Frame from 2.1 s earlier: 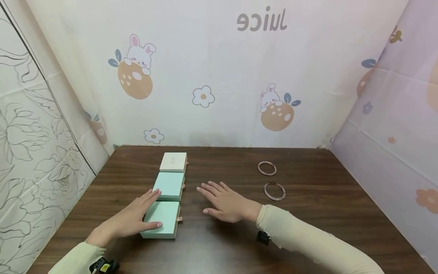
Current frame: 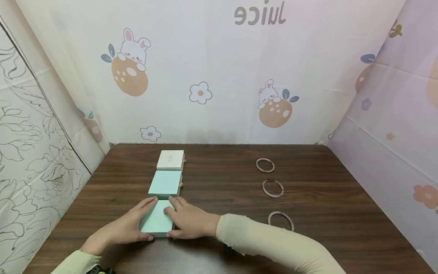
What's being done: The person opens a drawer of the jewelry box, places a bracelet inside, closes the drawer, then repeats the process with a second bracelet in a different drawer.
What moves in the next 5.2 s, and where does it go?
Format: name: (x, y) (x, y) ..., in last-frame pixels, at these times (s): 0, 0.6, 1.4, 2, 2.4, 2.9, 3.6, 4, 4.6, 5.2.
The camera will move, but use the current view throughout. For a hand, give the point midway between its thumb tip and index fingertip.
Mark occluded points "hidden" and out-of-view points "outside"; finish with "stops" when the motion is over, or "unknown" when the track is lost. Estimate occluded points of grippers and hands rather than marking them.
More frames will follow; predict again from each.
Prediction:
mint green jewelry box with drawer: (157, 218) (160, 218) (178, 215) (201, 206) (211, 201) (220, 198) stops
left hand: (162, 219) (165, 218) (182, 216) (204, 206) (214, 201) (223, 198) stops
right hand: (169, 223) (172, 223) (193, 221) (217, 213) (227, 208) (235, 204) (236, 205) (236, 202) (246, 200) (242, 201)

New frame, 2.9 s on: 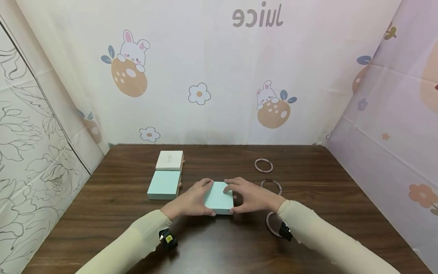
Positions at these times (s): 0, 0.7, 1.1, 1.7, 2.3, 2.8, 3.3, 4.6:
right hand: (234, 203) (235, 204) (234, 202) (245, 200) (241, 200) (240, 201) (242, 201) (246, 201)

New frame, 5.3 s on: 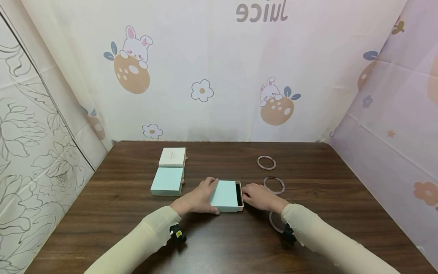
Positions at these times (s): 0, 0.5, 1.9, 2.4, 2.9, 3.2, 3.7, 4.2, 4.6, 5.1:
right hand: (251, 198) (254, 199) (260, 199) stops

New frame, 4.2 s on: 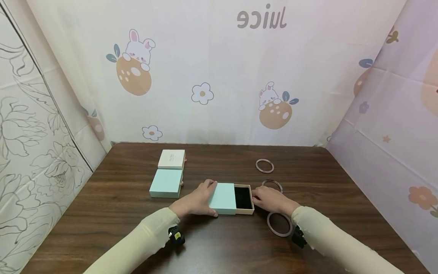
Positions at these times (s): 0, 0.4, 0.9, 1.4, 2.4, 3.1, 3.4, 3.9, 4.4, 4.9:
right hand: (261, 202) (261, 201) (261, 201) (261, 201) (261, 201) (270, 201) (279, 204) (287, 210) (294, 217) (295, 223)

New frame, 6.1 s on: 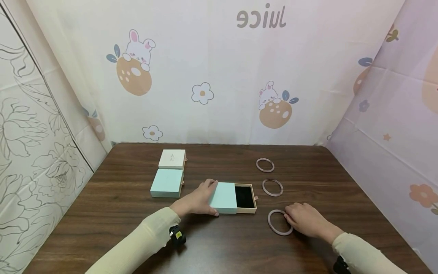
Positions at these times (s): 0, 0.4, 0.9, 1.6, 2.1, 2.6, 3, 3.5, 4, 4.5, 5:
pale pink bangle bracelet: (280, 222) (277, 219) (272, 212) (266, 205) (261, 201) (255, 197) (252, 196) (248, 194) (247, 194) stops
right hand: (295, 219) (293, 217) (288, 210) (281, 202) (277, 199) (272, 194) (268, 192) (266, 191) (265, 190) (264, 191) (262, 193)

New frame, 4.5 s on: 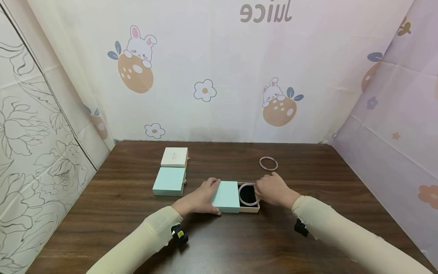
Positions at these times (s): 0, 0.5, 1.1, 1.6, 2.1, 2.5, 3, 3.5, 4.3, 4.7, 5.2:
right hand: (267, 191) (265, 192) (263, 193) (262, 193) (262, 193) (262, 194) (268, 191) (269, 201) (265, 204) stops

